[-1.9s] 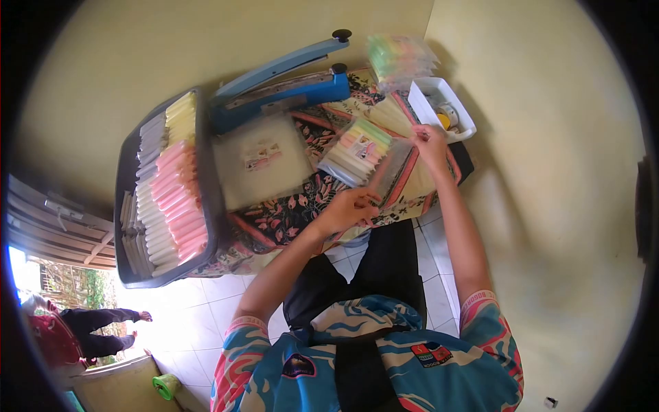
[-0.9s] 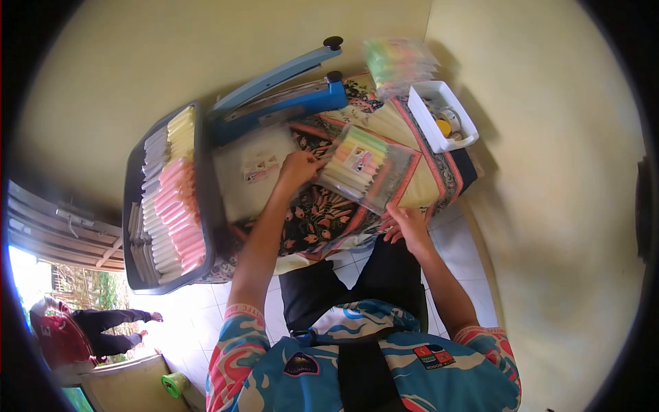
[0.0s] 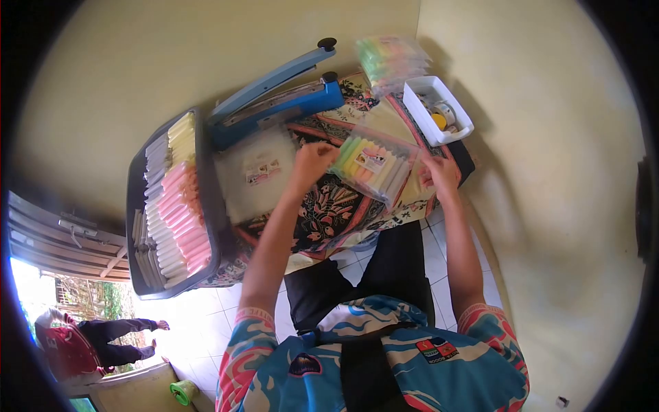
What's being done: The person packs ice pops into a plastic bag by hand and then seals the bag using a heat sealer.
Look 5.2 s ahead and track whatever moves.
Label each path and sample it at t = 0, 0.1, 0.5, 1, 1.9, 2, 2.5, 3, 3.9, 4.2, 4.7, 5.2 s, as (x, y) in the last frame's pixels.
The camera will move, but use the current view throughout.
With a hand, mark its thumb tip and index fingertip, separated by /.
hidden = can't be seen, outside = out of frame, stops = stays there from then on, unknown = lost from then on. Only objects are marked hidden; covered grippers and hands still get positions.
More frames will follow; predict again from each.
clear plastic bag of colorful ice pops: (373, 165) (371, 164) (370, 166) (365, 168) (367, 167) (367, 168) (369, 167) (369, 167) (369, 166) (368, 157) (342, 168) (343, 166)
left hand: (338, 152)/(335, 153) (340, 138)/(335, 142) (361, 134)/(349, 137) (358, 131)/(356, 131) (357, 135)/(354, 127) (357, 135)/(354, 128) (358, 132)/(353, 127) (357, 131)/(352, 126) (357, 131)/(352, 135) (342, 121)/(343, 125) (300, 154)/(301, 151) (309, 157)/(312, 149)
right hand: (424, 155)/(421, 161) (420, 155)/(419, 163) (410, 154)/(413, 164) (365, 141)/(367, 133) (363, 142)/(359, 128) (363, 143)/(358, 129) (363, 149)/(363, 134) (369, 147)/(370, 135) (409, 149)/(412, 154) (413, 136)/(413, 135) (388, 143)/(391, 142) (386, 140)/(387, 142)

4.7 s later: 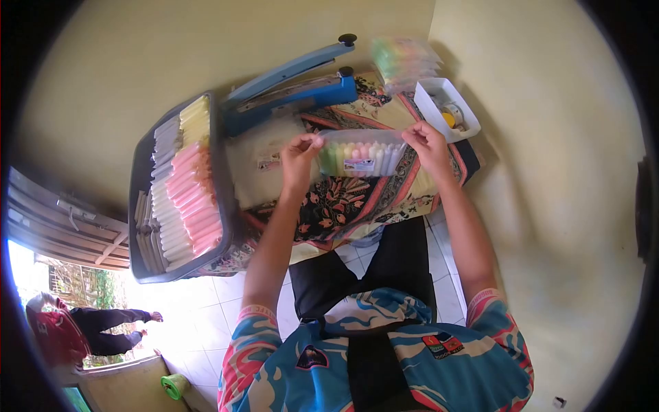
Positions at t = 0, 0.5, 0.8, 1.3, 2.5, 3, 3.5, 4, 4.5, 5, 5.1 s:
clear plastic bag of colorful ice pops: (359, 156) (360, 153) (360, 153) (363, 155) (360, 171) (363, 158) (362, 156) (359, 156) (355, 158) (359, 163) (360, 163)
left hand: (319, 139)/(319, 137) (329, 142)/(331, 135) (320, 142)/(325, 141) (317, 144)/(323, 141) (316, 150)/(324, 153) (323, 132)/(329, 137) (322, 129)/(328, 133) (317, 132)/(323, 133) (309, 146)/(314, 144) (316, 153)/(321, 151) (315, 153)/(320, 151)
right hand: (404, 134)/(407, 134) (402, 131)/(403, 134) (405, 132)/(405, 134) (405, 131)/(408, 133) (400, 126)/(399, 129) (389, 114)/(388, 120) (389, 112)/(390, 119) (395, 121)/(392, 124) (397, 127)/(395, 126) (404, 135)/(402, 138) (405, 134)/(402, 138)

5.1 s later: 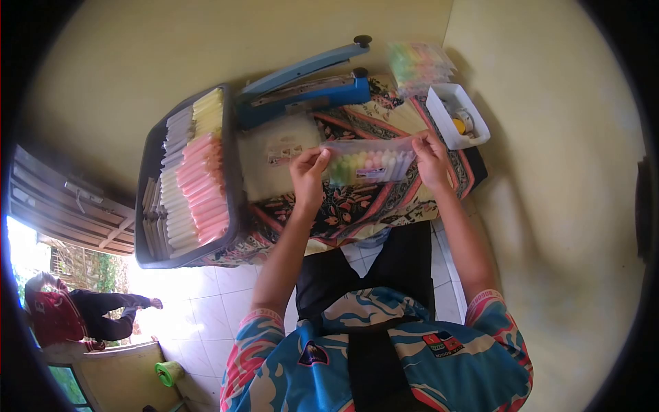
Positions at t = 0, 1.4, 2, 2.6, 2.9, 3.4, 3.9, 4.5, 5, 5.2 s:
left hand: (325, 151)/(331, 149) (345, 190)/(333, 175) (356, 179)/(340, 156) (341, 158)/(342, 149) (338, 149)/(340, 143) (340, 152)/(342, 144) (332, 148)/(330, 142) (337, 147)/(333, 142) (339, 150)/(335, 143) (339, 155)/(334, 141)

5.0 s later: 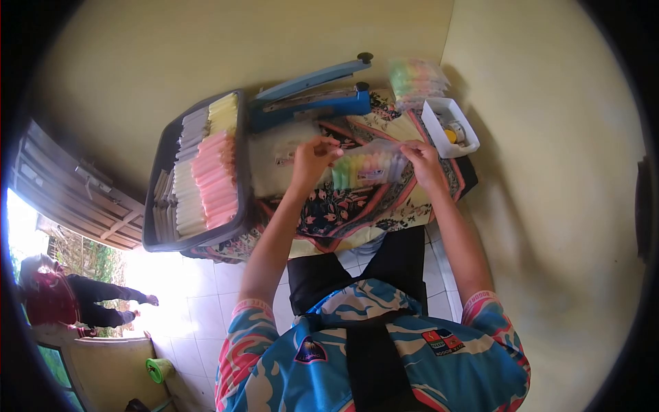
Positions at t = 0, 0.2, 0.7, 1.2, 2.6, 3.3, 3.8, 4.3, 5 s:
clear plastic bag of colorful ice pops: (369, 167) (368, 165) (367, 162) (348, 142) (324, 123) (326, 118) stops
left hand: (340, 151)/(336, 145) (339, 156)/(336, 144) (335, 151)/(338, 150) (313, 133)/(318, 133) (290, 104)/(295, 107) (294, 100)/(295, 103) (293, 98)/(288, 101) stops
right hand: (401, 147)/(399, 144) (401, 145)/(399, 144) (399, 139)/(398, 139) (383, 119)/(380, 120) (347, 91)/(346, 98) (344, 86)/(345, 91) (342, 85)/(346, 88) (341, 84)/(347, 87) (342, 82)/(351, 81)

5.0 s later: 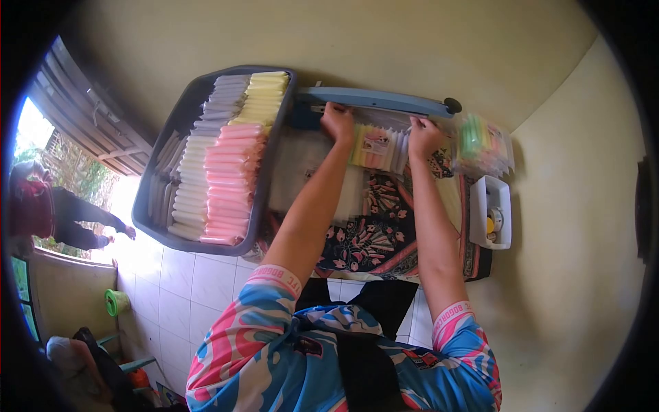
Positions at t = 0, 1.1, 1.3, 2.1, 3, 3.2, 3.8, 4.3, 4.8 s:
clear plastic bag of colorful ice pops: (379, 143) (382, 143) (382, 144) (382, 144) (376, 152) (380, 157) (379, 152) stops
left hand: (350, 109)/(341, 110) (345, 108)/(342, 108) (345, 108)/(343, 108) (349, 108)/(341, 110) (339, 128)/(336, 124) (349, 147)/(344, 129) (349, 115)/(356, 124) (358, 127)/(360, 123) (352, 127)/(356, 127)
right hand: (413, 116)/(422, 120) (408, 118)/(417, 123) (410, 117)/(420, 121) (410, 116)/(418, 122) (421, 144)/(416, 146) (421, 149)/(417, 151) (421, 136)/(418, 138) (421, 133)/(417, 136) (412, 148)/(413, 134)

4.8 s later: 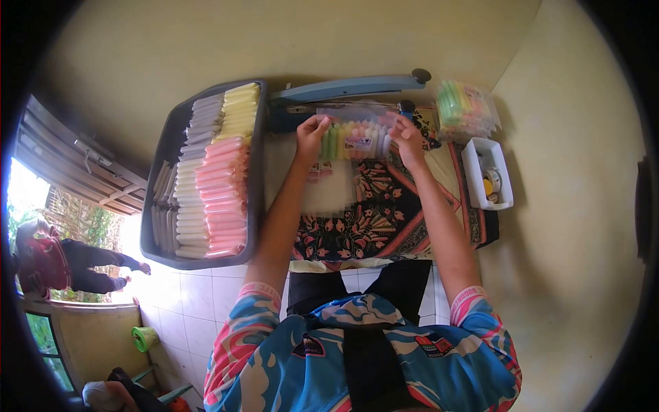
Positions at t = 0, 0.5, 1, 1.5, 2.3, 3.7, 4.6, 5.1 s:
clear plastic bag of colorful ice pops: (356, 136) (356, 139) (364, 143) (373, 146) (386, 135) (371, 127) (377, 132) (377, 136)
left hand: (327, 120)/(332, 119) (324, 125)/(328, 123) (327, 125)/(332, 123) (336, 123)/(340, 122) (345, 106)/(351, 110) (332, 123)/(336, 126) (338, 133)/(341, 135) (340, 139)/(340, 136)
right hand: (390, 126)/(388, 113) (392, 124)/(390, 123) (402, 127)/(401, 128) (413, 129)/(411, 131) (428, 117)/(426, 121) (414, 126)/(413, 130) (417, 130)/(416, 131) (414, 136)/(411, 131)

